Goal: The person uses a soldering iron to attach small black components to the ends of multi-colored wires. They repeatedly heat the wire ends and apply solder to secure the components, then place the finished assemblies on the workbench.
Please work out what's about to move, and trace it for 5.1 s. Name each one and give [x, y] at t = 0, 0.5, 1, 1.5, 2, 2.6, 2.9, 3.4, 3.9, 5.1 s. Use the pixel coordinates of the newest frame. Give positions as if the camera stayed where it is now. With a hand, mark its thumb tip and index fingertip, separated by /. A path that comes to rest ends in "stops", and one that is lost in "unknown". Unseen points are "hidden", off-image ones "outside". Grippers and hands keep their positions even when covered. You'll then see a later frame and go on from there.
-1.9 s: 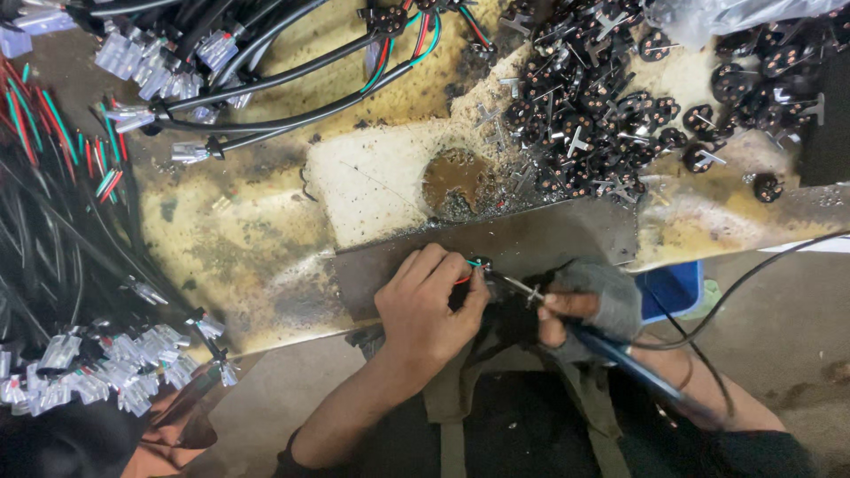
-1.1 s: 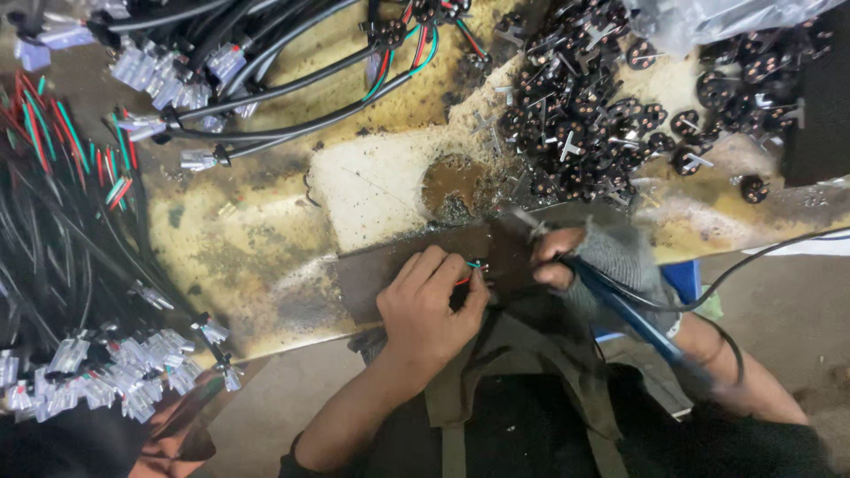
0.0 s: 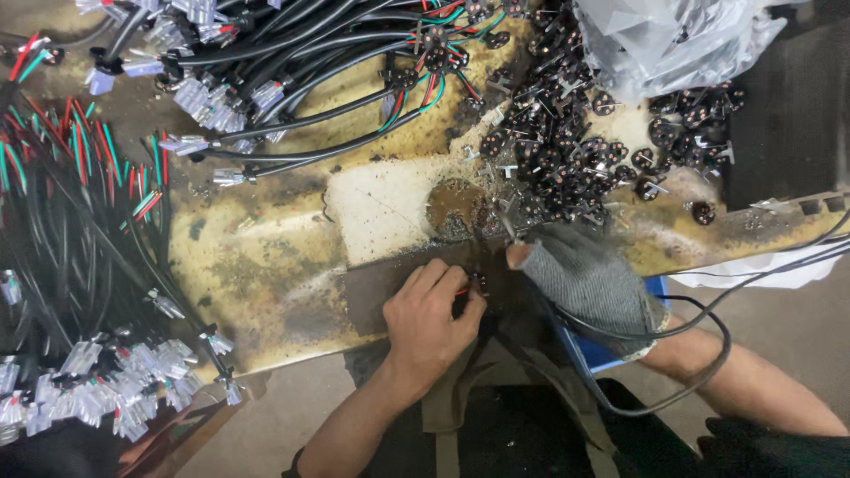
blue-handled soldering iron: [552, 313] [565, 307] [537, 340] [554, 292] [550, 306] [543, 314] [540, 306] [547, 313] [573, 311] [546, 324]
black cable with colored wires and clear plug: [464, 291] [464, 290] [463, 291] [462, 292] [463, 294] [410, 322] [316, 135] stops
black cable with colored wires and clear plug: hidden hidden hidden hidden hidden hidden hidden [70, 289] [444, 355] [424, 327]
small round black component: [478, 280] [478, 280] [478, 281] [475, 278] [476, 278] [474, 286] [458, 231] [423, 111] stops
left hand: [475, 288]/[460, 289] [475, 284]/[460, 287] [475, 288]/[461, 292] [472, 284]/[458, 290] [475, 284]/[460, 287] [434, 321]/[418, 307] [347, 228]/[294, 166] [111, 317]/[92, 323] [447, 377]/[442, 359] [460, 317]/[454, 311]
right hand: [538, 276]/[523, 250] [559, 281]/[536, 250] [544, 306]/[515, 275] [553, 253]/[542, 236] [509, 279]/[526, 249] [483, 291]/[512, 272] [484, 285]/[508, 263] [503, 304]/[512, 277] [510, 287]/[537, 272] [478, 294]/[508, 279]

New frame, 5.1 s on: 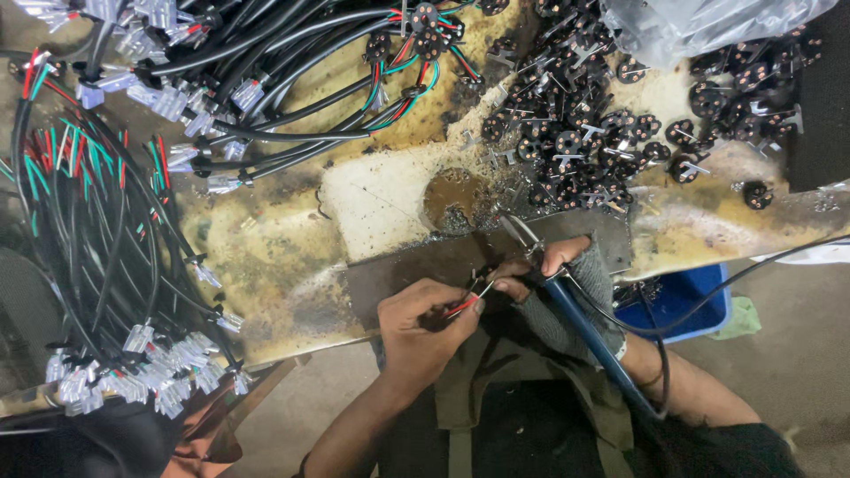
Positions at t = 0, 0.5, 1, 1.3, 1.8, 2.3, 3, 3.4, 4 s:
blue-handled soldering iron: [571, 311] [565, 320] [573, 330] [603, 352] [617, 348] [619, 362] [627, 346] [563, 344] [560, 319]
black cable with colored wires and clear plug: [436, 316] [426, 279] [444, 302] [451, 303] [455, 298] [461, 295] stops
left hand: [474, 306]/[467, 299] [446, 246]/[436, 244] [477, 287]/[471, 278] [479, 288]/[469, 285] [482, 286]/[468, 285] [489, 287]/[472, 285] [489, 285]/[472, 282] [489, 287]/[473, 285] [488, 291]/[472, 278]
right hand: [499, 277]/[529, 262] [529, 295]/[542, 275] [517, 299]/[540, 270] [550, 311]/[560, 306] [540, 316]/[546, 315] [552, 321]/[555, 319] [564, 312]/[573, 310] [531, 332]/[530, 318] [509, 290]/[527, 277]

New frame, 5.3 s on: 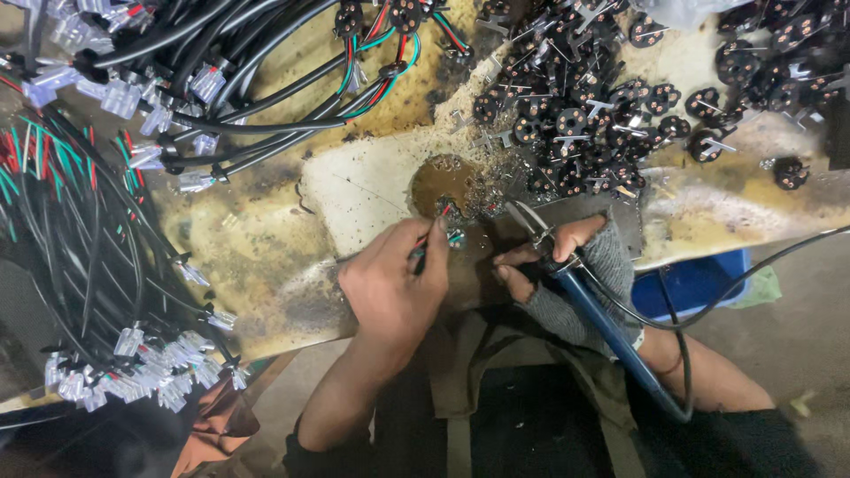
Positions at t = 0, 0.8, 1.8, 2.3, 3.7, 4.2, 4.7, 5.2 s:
blue-handled soldering iron: [591, 308] [536, 317] [615, 346] [627, 353] [638, 346] [643, 345] [602, 244] [624, 247]
black cable with colored wires and clear plug: [418, 259] [454, 307] [460, 295] [460, 289] [462, 288] stops
small round black component: [456, 238] [485, 274] [483, 269] stops
left hand: [439, 222]/[433, 231] [478, 285]/[478, 283] [483, 279]/[468, 288] [489, 281]/[471, 284] [489, 281]/[469, 281] [489, 278]/[471, 283] [486, 269]/[469, 273] [492, 272]/[474, 271]
right hand: [510, 269]/[532, 257] [512, 302]/[514, 278] [560, 286]/[561, 263] [560, 292]/[567, 292] [566, 301]/[575, 313] [576, 300]/[582, 305] [552, 204]/[547, 188] [545, 195]/[579, 165]

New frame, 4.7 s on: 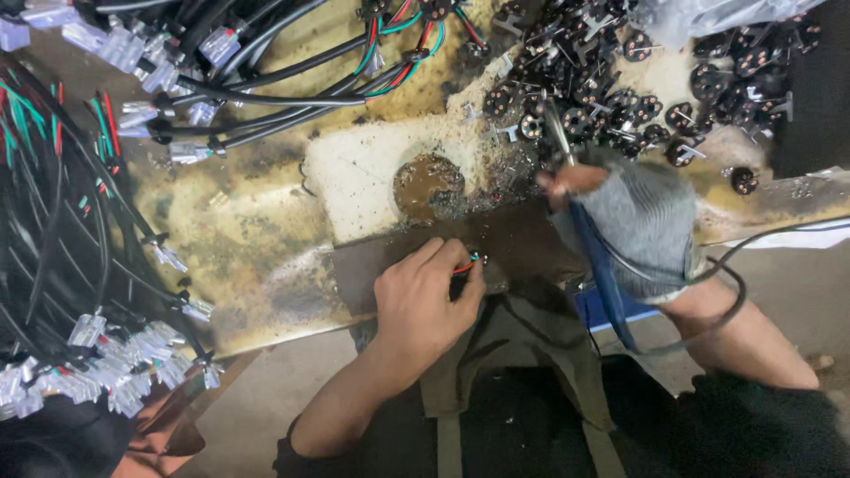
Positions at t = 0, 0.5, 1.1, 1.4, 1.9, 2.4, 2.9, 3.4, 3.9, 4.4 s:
blue-handled soldering iron: [590, 239] [608, 242] [602, 266] [568, 256] [532, 320] [553, 318] [569, 280] [558, 285] [554, 271] [569, 272]
black cable with colored wires and clear plug: [460, 272] [460, 274] [458, 274] [459, 274] [454, 277] [428, 290] [463, 272] [460, 266] [253, 74] [253, 74]
small round black component: [479, 259] [482, 256] [480, 258] [480, 257] [473, 260] [449, 272] [479, 257] [483, 247] hidden hidden
small round black component: hidden hidden [530, 194] hidden hidden hidden hidden hidden [486, 236] [495, 244]
left hand: [476, 264]/[459, 267] [481, 267]/[464, 266] [479, 266]/[461, 267] [477, 265]/[461, 267] [473, 268]/[454, 275] [447, 282]/[431, 290] [475, 267]/[459, 273] [475, 263]/[457, 263] [322, 181]/[266, 127] [178, 273]/[172, 272]
right hand: [544, 201]/[542, 186] [536, 194]/[571, 165] [548, 230]/[556, 203] [552, 234]/[536, 201] [528, 283]/[498, 258] [528, 282]/[530, 261] [511, 256]/[551, 227] [500, 257]/[538, 230] [486, 248]/[528, 226] [516, 247]/[534, 225]

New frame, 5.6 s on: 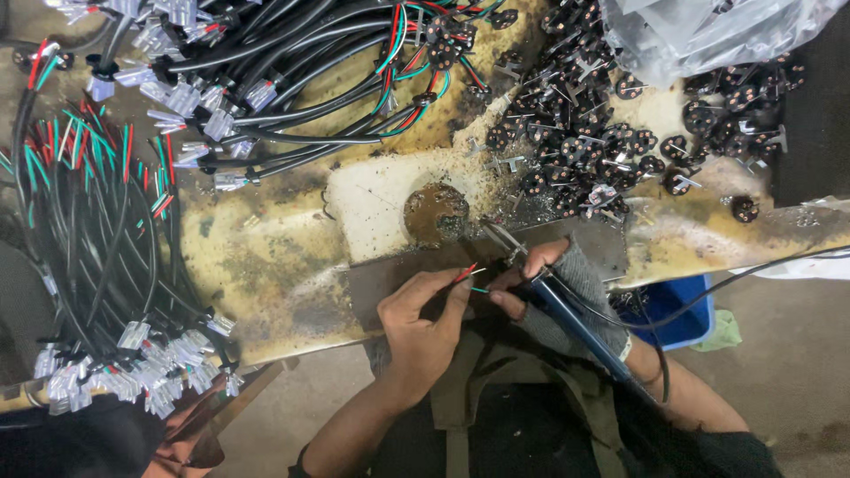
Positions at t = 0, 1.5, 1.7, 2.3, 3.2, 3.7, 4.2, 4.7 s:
blue-handled soldering iron: [564, 309] [603, 356] [579, 373] [594, 369] [594, 375] [571, 353] [578, 360] [560, 333]
black cable with colored wires and clear plug: [436, 300] [455, 312] [458, 309] [460, 305] stops
small round black component: [498, 270] [498, 270] [498, 270] [498, 270] [498, 270] [498, 270] [485, 280] [482, 290]
left hand: [466, 280]/[462, 271] [477, 304]/[471, 292] [480, 300]/[472, 287] stops
right hand: [500, 294]/[531, 266] [543, 314]/[559, 306] [537, 327]/[550, 336] [549, 323]/[556, 328] [553, 329]/[563, 336] [533, 320]/[542, 311] [525, 334]/[526, 315] [508, 307]/[527, 293]

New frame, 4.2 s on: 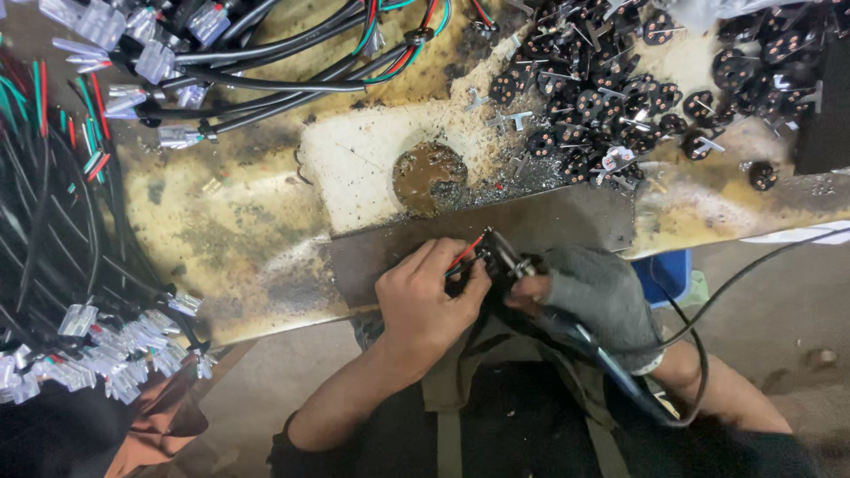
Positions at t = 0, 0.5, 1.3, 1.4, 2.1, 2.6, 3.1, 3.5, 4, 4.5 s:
blue-handled soldering iron: [574, 332] [555, 303] [562, 300] [562, 305] [553, 310] [522, 309] [535, 313] [584, 340] [604, 332] [600, 341]
black cable with colored wires and clear plug: [456, 272] [452, 272] [433, 292] [407, 275] [407, 260] [437, 302] [434, 290] [454, 285] stops
small round black component: [486, 254] [479, 264] [473, 270] [448, 245] [456, 236] [476, 258] [475, 262] [474, 255] stops
left hand: [480, 263]/[466, 255] [478, 268]/[465, 252] [453, 258]/[449, 256] [428, 239]/[423, 248] [427, 223]/[420, 239] [459, 271]/[466, 274] [458, 272]/[451, 274] [472, 266]/[458, 274] stops
right hand: [518, 304]/[520, 286] [500, 276]/[521, 262] [487, 267]/[518, 254] [488, 267]/[518, 253] [483, 282]/[517, 263] [495, 286]/[501, 262] [505, 263]/[504, 289] [520, 302]/[525, 290] [539, 283]/[544, 286] [529, 288]/[538, 289]

